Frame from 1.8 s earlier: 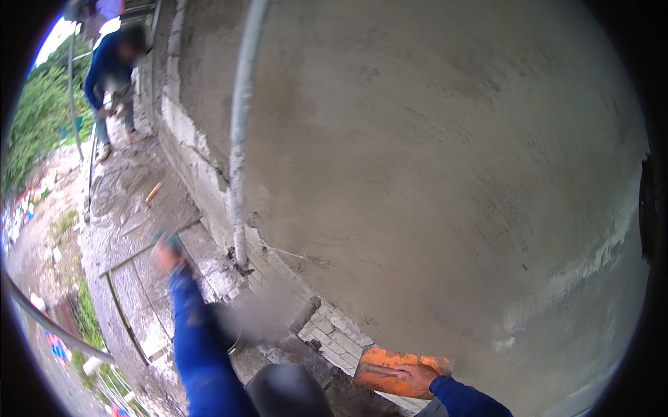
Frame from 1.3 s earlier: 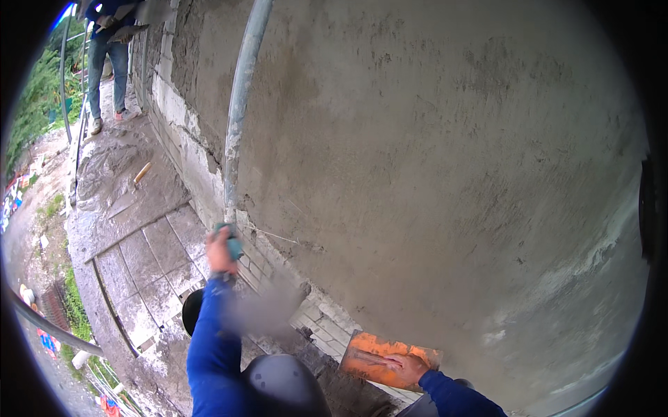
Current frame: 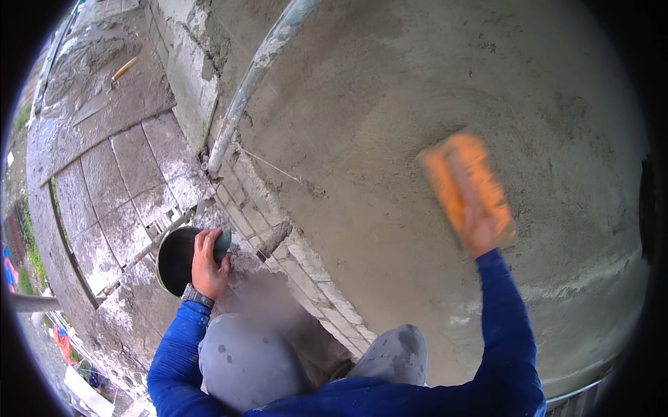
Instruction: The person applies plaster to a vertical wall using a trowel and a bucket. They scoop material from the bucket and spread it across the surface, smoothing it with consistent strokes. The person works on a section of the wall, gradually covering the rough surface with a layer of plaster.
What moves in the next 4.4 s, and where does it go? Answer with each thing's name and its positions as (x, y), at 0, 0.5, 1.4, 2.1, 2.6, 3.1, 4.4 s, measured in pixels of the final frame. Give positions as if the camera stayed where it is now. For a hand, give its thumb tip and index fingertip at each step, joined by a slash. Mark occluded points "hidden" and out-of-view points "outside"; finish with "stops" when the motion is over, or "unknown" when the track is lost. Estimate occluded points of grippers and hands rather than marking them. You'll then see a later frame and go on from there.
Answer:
orange plastering float: (468, 191) (430, 206) (401, 174) (409, 143) (528, 196) (542, 235) (435, 266)
green sponge: (220, 245) (221, 246) (215, 244) (211, 241) (206, 247) (203, 244) hidden
left hand: (224, 258)/(217, 232) (221, 257)/(215, 230) (222, 255)/(217, 229) (217, 252)/(211, 227) (211, 251)/(203, 228) (205, 244)/(197, 223) (322, 275)/(319, 263)
right hand: (464, 199)/(467, 176) (425, 206)/(424, 189) (408, 191)/(406, 174) (398, 148)/(410, 146) (531, 209)/(538, 193) (543, 251)/(551, 241) (423, 283)/(438, 265)

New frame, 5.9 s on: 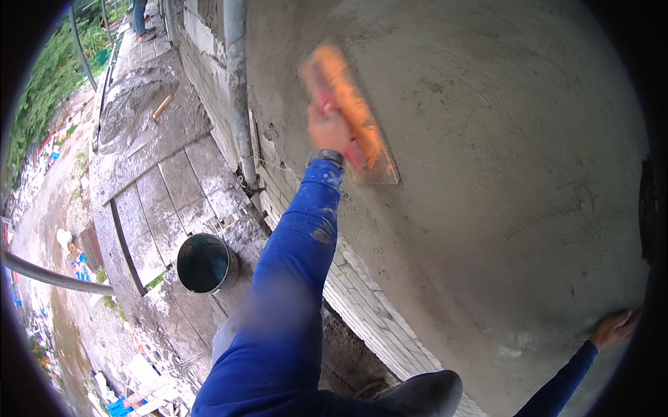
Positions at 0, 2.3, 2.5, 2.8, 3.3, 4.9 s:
orange plastering float: (350, 115) (304, 53) (326, 131) (354, 53) (387, 113) (360, 169)
left hand: (331, 105)/(329, 110) (291, 44)/(285, 46) (311, 118)/(306, 120) (337, 47)/(328, 46) (369, 121)/(361, 118) (331, 158)/(329, 161)

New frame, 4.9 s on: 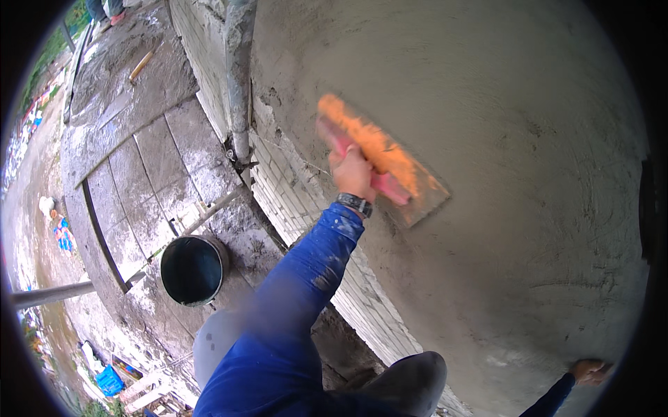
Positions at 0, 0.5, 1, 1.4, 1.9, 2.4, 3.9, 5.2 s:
orange plastering float: (381, 158) (371, 160) (377, 154) (368, 154) (377, 163) (440, 237) (349, 219) (353, 210)
left hand: (347, 140)/(344, 143) (343, 135)/(347, 136) (348, 139)/(352, 139) (344, 145)/(343, 142) (355, 161)/(355, 162) (417, 224)/(412, 216) (334, 210)/(332, 207) (341, 205)/(339, 203)

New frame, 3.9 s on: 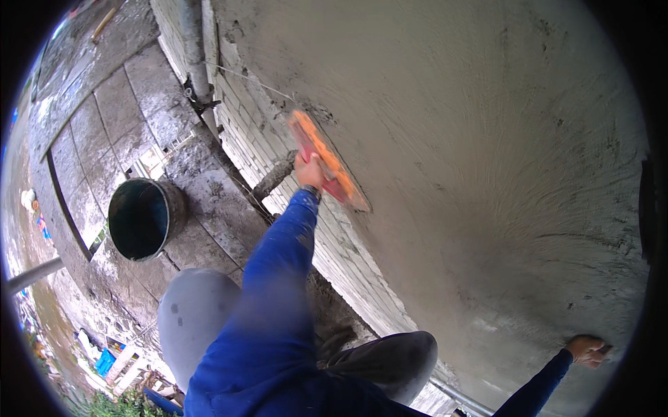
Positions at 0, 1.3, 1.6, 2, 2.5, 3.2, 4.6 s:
orange plastering float: (329, 163) (333, 152) (328, 153) (348, 170) (349, 161) (376, 189) (315, 144)
left hand: (312, 152)/(310, 150) (320, 146)/(318, 144) (315, 141)/(310, 141) (332, 162)/(328, 163) (332, 156)/(329, 158) (358, 178)/(351, 178) (302, 132)/(305, 139)
right hand: (603, 343)/(609, 350) (598, 354)/(603, 362) unknown

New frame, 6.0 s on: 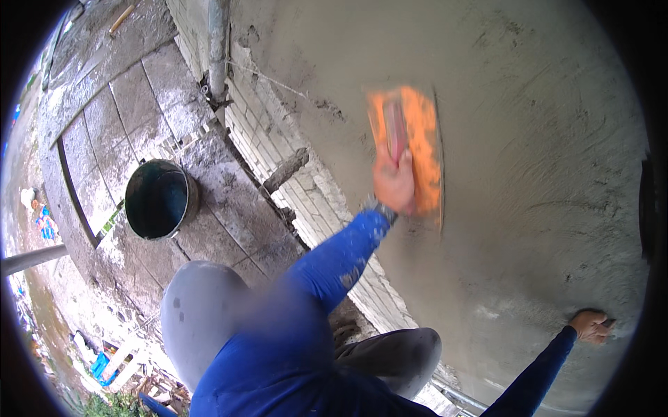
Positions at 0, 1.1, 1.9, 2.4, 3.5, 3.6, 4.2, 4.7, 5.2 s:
orange plastering float: (407, 156) (419, 202) (371, 184) (387, 177) (405, 174) (441, 194) (411, 161) (388, 115) (386, 201)
left hand: (403, 154)/(391, 141) (404, 196)/(396, 189) (358, 177)/(356, 174) (369, 166)/(366, 164) (396, 166)/(388, 164) (437, 192)/(426, 184) (407, 157)/(398, 151) (379, 103)/(366, 96) (378, 191)/(372, 190)
right hand: (607, 315)/(616, 321) (609, 307)/(617, 315) (611, 305)/(619, 313) (609, 314)/(617, 321) (609, 306)/(619, 313) (607, 309)/(616, 317) (608, 308)/(617, 315) (606, 307)/(616, 313) (579, 300)/(595, 301)

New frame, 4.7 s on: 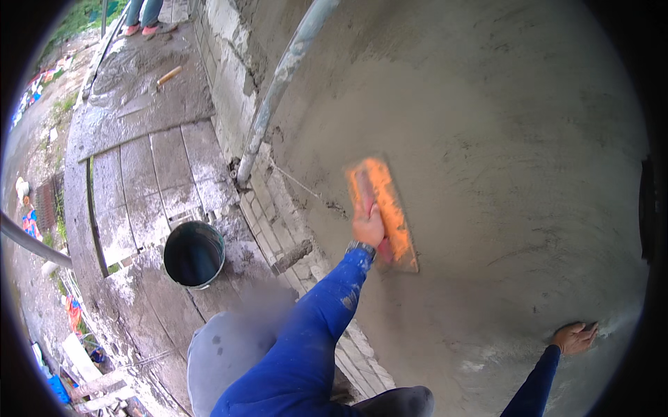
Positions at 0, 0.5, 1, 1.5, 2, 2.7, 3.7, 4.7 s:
orange plastering float: (382, 214) (377, 283) (365, 285) (368, 291) (339, 329) (349, 347) (438, 393) outside
green sponge: hidden hidden hidden hidden hidden hidden (489, 390) (599, 355)
left hand: (376, 205)/(366, 199) (371, 275)/(366, 275) (358, 277)/(349, 273) (349, 278)/(341, 276) (300, 265)/(301, 259) (211, 230)/(211, 233) (499, 383)/(495, 379) (610, 341)/(599, 335)
right hand: (586, 321)/(599, 321) (553, 325)/(569, 319) (376, 319)/(382, 301) (366, 318)/(371, 308) (350, 323)/(349, 318) (343, 343)/(343, 334) (473, 348)/(458, 360) (487, 413)/(480, 411)

